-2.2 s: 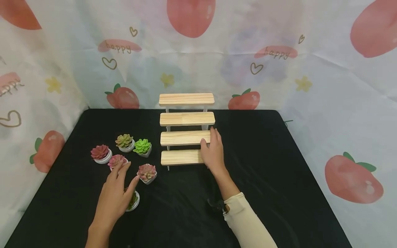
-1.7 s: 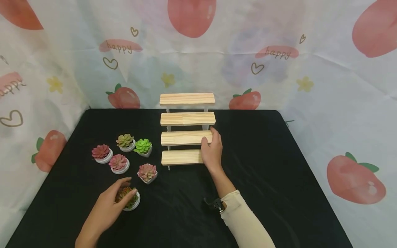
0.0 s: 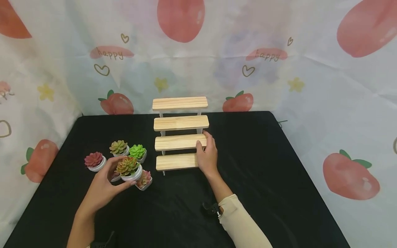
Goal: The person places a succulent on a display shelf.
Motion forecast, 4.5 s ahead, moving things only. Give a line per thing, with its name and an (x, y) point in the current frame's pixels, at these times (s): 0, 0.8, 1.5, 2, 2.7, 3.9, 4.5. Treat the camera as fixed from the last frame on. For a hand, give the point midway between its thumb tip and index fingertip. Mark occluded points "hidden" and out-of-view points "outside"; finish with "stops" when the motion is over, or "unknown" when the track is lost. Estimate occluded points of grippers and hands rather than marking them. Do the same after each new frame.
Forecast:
green-orange succulent in round white pot: (129, 169) (139, 131) (156, 107) (159, 100) (165, 94) stops
left hand: (138, 169) (148, 132) (164, 108) (168, 100) (173, 95) (170, 98) (157, 113)

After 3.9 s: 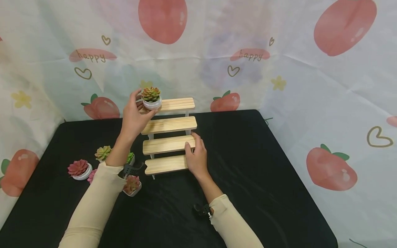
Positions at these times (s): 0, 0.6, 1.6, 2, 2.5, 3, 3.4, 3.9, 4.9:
pink succulent in round white pot: (94, 178) (94, 178) (94, 178) (94, 178) (94, 178) (94, 178) (98, 179) (97, 178) (108, 161)
left hand: (157, 100) (144, 116) (136, 153) (123, 160) (113, 168) (113, 171) (111, 177) (109, 175) (120, 159)

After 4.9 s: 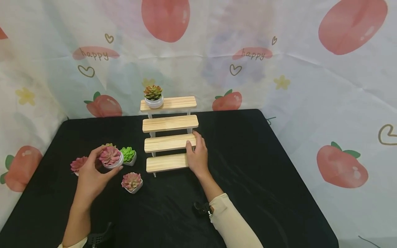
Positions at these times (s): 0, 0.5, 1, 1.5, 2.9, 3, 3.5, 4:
pink succulent in round white pot: (111, 158) (131, 145) (149, 135) (157, 124) (181, 95) stops
left hand: (122, 157) (142, 145) (159, 135) (168, 124) (190, 96) stops

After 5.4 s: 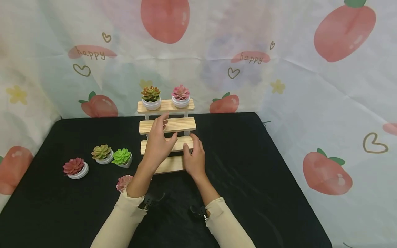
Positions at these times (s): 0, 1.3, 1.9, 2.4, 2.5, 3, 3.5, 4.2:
pink-green succulent in heart-shaped white pot: (125, 184) (125, 184) (125, 184) (126, 186) (127, 186) (128, 184) (126, 175) (130, 154)
left hand: (181, 125) (151, 175) (144, 180) (137, 182) (138, 182) (138, 183) (136, 173) (142, 151)

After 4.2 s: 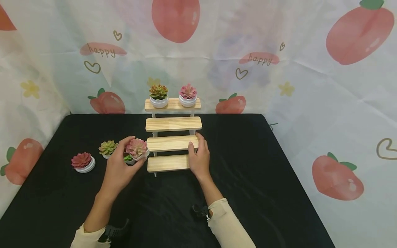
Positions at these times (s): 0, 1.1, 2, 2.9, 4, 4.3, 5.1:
pink-green succulent in heart-shaped white pot: (137, 149) (155, 128) (160, 120) (161, 117) stops
left hand: (147, 149) (164, 127) (170, 119) (170, 116) (169, 116) (167, 119) (153, 131)

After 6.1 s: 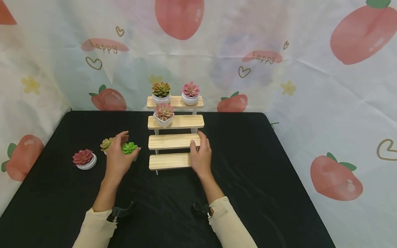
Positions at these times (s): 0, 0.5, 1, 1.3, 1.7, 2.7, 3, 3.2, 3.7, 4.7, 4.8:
left hand: (141, 140) (142, 145) (138, 146) (138, 146) (140, 151) (138, 153) (138, 153) (139, 152) (138, 152) (139, 148) (140, 147)

